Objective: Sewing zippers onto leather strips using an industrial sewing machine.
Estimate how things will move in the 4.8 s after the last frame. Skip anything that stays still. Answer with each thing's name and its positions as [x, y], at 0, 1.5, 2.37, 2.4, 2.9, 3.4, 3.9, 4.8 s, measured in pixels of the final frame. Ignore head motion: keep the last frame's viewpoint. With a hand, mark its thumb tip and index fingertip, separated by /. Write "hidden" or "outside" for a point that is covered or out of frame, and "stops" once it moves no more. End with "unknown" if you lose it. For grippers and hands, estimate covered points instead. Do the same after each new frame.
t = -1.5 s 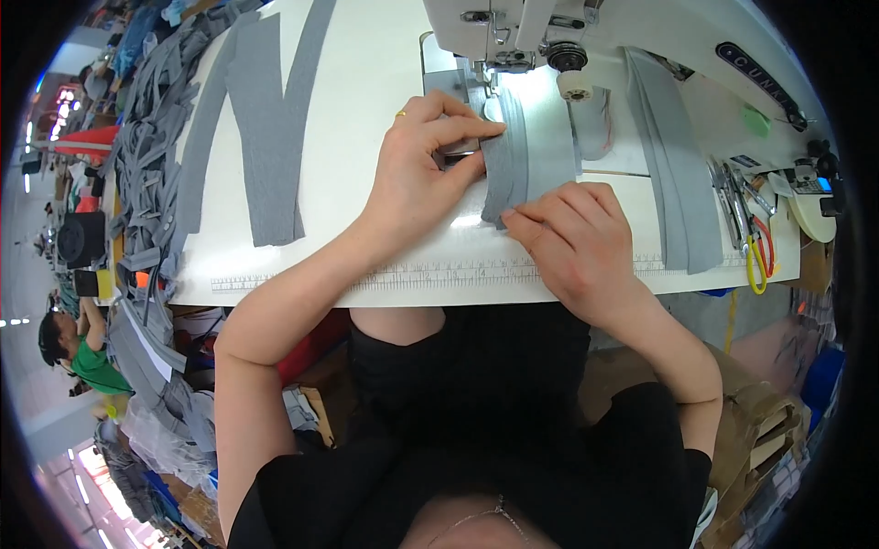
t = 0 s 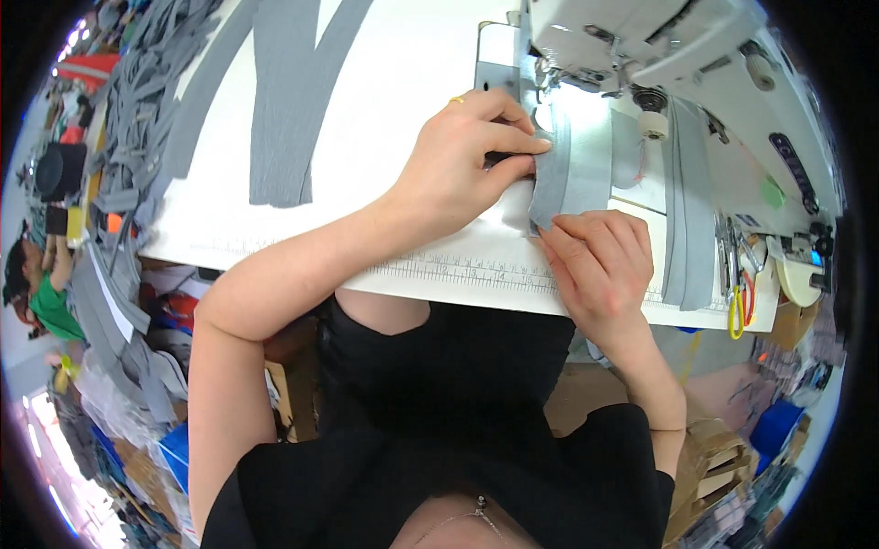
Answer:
gray strip with sewn-on zipper: [571, 151] [573, 119] [566, 104] [565, 102] outside stops
wide light gray leather strip: [695, 206] [695, 206] [695, 206] [695, 206] [699, 194] [689, 213] [528, 287] [557, 244]
left hand: [523, 166]/[546, 154] [530, 164]/[538, 142] [535, 140]/[519, 131] [536, 140]/[519, 133] [544, 128]/[528, 119] [607, 236]/[598, 226] [589, 228]/[594, 202] [164, 123]/[161, 110]
right hand: [554, 249]/[555, 231] [578, 207]/[578, 196] [576, 182]/[575, 169] [579, 184]/[577, 169] [703, 227]/[707, 226] [686, 265]/[695, 252] [572, 308]/[578, 311] [592, 176]/[595, 202]

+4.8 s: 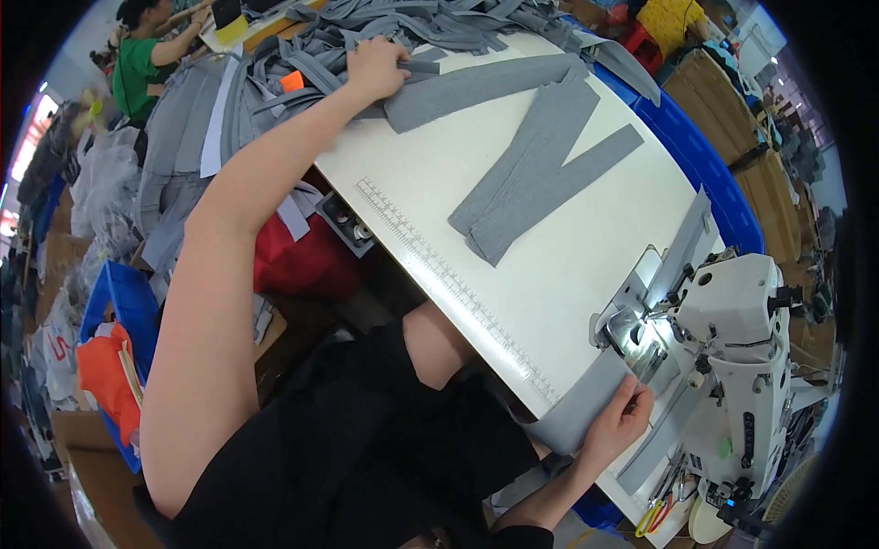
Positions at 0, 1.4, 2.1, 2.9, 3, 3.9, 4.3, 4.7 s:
wide light gray leather strip: [584, 405] [497, 422] [599, 459] [582, 494] [584, 494] [648, 475] [647, 518] [613, 492]
gray zipper with metal pulls: [419, 62] [539, 361] [573, 454] [583, 454] [595, 461] [626, 466] [626, 499] [625, 458]
left hand: [393, 63]/[401, 51] [578, 293]/[574, 336] [576, 449]/[590, 430] [597, 469]/[611, 459] [610, 479]/[636, 457] [614, 471]/[627, 459] [614, 499]/[613, 494] [620, 473]/[635, 453]
right hand: [633, 378]/[620, 394] [527, 403]/[506, 405] [602, 481]/[606, 462] [613, 477]/[632, 468] [625, 476]/[642, 471] [653, 483]/[676, 491] [667, 537]/[684, 535] [675, 469]/[692, 476]

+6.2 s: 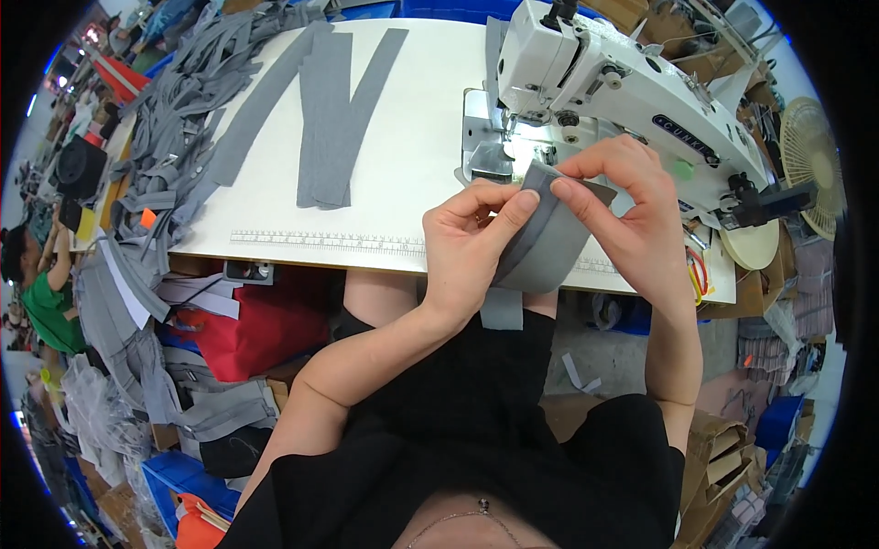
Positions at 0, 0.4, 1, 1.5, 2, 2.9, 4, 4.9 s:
wide light gray leather strip: [560, 250] [543, 255] [542, 241] [543, 244] [545, 247] [546, 243] [544, 187] [544, 187]
gray zipper with metal pulls: [522, 236] [509, 256] [515, 238] [516, 243] [517, 247] [518, 242] [522, 182] [522, 182]
narrow gray leather strip: hidden hidden hidden hidden hidden [338, 158] [499, 198] [495, 240]
left hand: [529, 200]/[531, 194] [507, 214]/[485, 179] [499, 213]/[483, 177] [470, 121]/[477, 111] [482, 105]/[487, 88] [370, 101]/[350, 94] [477, 168]/[471, 172] [500, 191]/[487, 198]
right hand: [563, 191]/[573, 178] [528, 201]/[539, 210] [524, 152]/[532, 153] [519, 146]/[528, 149] [524, 150]/[529, 156] [522, 160]/[544, 154] [484, 267]/[523, 209] [505, 245]/[515, 235]

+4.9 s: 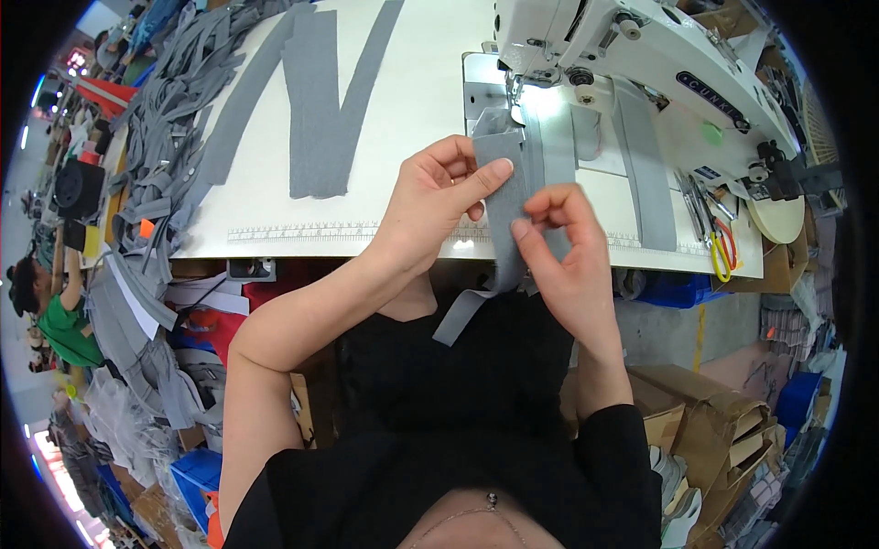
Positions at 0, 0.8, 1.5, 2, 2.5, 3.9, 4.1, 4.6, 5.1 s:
wide light gray leather strip: [558, 165] [558, 165] [558, 165] [557, 132] [553, 118] [563, 214] [566, 214] [565, 218] [566, 221]
gray zipper with metal pulls: [534, 165] [534, 165] [534, 165] [533, 146] [530, 129] [537, 224] stops
narrow gray leather strip: [505, 220] [511, 242] [496, 201] [504, 213] [509, 221] [513, 220] [513, 220] [508, 215] [508, 209]
left hand: [507, 164]/[494, 172] [525, 182]/[531, 178] [497, 108]/[495, 100] [506, 154]/[511, 132] [497, 159]/[509, 138] [502, 117]/[487, 122] [500, 117]/[488, 122] [499, 109]/[487, 112] [501, 134]/[500, 121]
right hand: [518, 224]/[528, 213] [519, 204]/[529, 197] [516, 179]/[519, 166] [530, 168]/[543, 160] [520, 152]/[537, 149] [522, 153]/[522, 136] stops

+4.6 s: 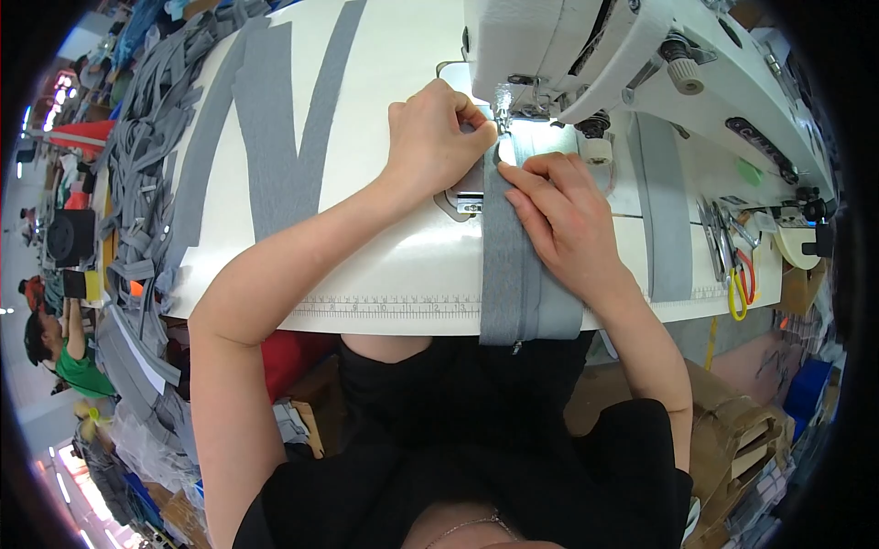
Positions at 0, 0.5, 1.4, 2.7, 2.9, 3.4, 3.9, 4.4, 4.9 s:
wide light gray leather strip: [559, 305] [560, 306] [558, 320] [561, 312] [561, 312] [557, 415] [564, 435] [571, 422] [563, 396]
gray zipper with metal pulls: [530, 295] [530, 294] [528, 297] [526, 273] [525, 303] [524, 363] [524, 369] [516, 337] [511, 324]
narrow gray leather strip: [501, 261] [503, 259] [504, 277] [497, 311] [502, 333] [508, 400] [508, 404] [478, 373] [478, 373]
left hand: [489, 131]/[475, 135] [490, 172]/[489, 152] [498, 198]/[488, 155] [516, 343]/[518, 335] [514, 358]/[517, 353] [524, 419]/[521, 406] [520, 419]/[517, 404] [503, 342]/[505, 339] [495, 342]/[503, 332]
right hand: [513, 200]/[509, 171] [513, 200]/[514, 174] [535, 209]/[542, 201] [513, 357]/[520, 365] [513, 382]/[519, 384] [523, 441]/[538, 434] [523, 447]/[520, 444] [516, 462]/[511, 456] [507, 457]/[503, 453]

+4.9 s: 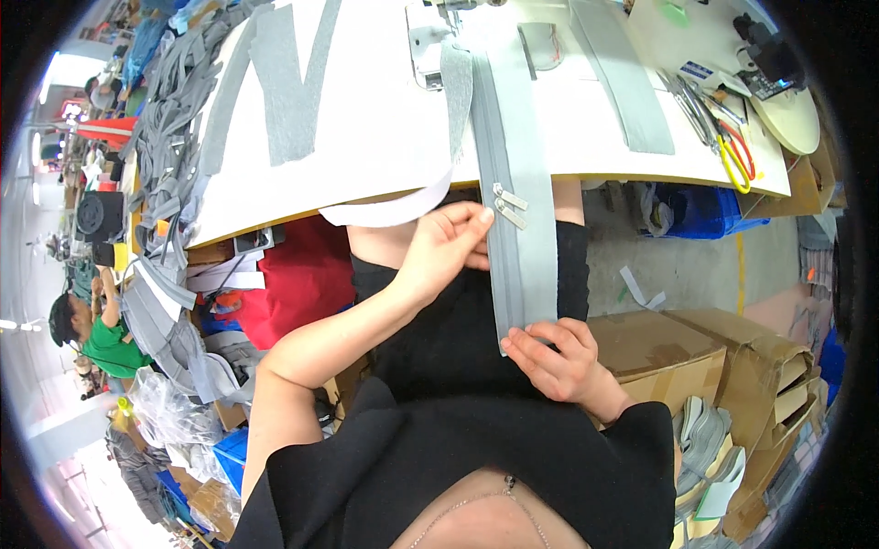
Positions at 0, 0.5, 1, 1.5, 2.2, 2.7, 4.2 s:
wide light gray leather strip: [530, 185] [526, 157] [522, 141] [515, 132] [503, 93] [496, 77] [520, 75]
gray zipper with metal pulls: [497, 192] [498, 175] [499, 184] [500, 183] [495, 156] [490, 133] [488, 107]
narrow gray leather strip: [446, 172] [446, 172] [465, 136] [459, 118] [452, 124] [444, 119] [424, 63]
left hand: [483, 208]/[494, 208] [423, 87]/[427, 68] [463, 81]/[468, 70] [451, 88]/[467, 71] [461, 79]/[467, 64] [458, 79]/[464, 63] [438, 74]/[455, 60]
right hand: [517, 352]/[512, 344] [515, 347]/[509, 341] [509, 345]/[504, 339] [505, 342]/[496, 333] [498, 300]/[488, 288] [491, 264]/[484, 249] [499, 200]/[498, 183]

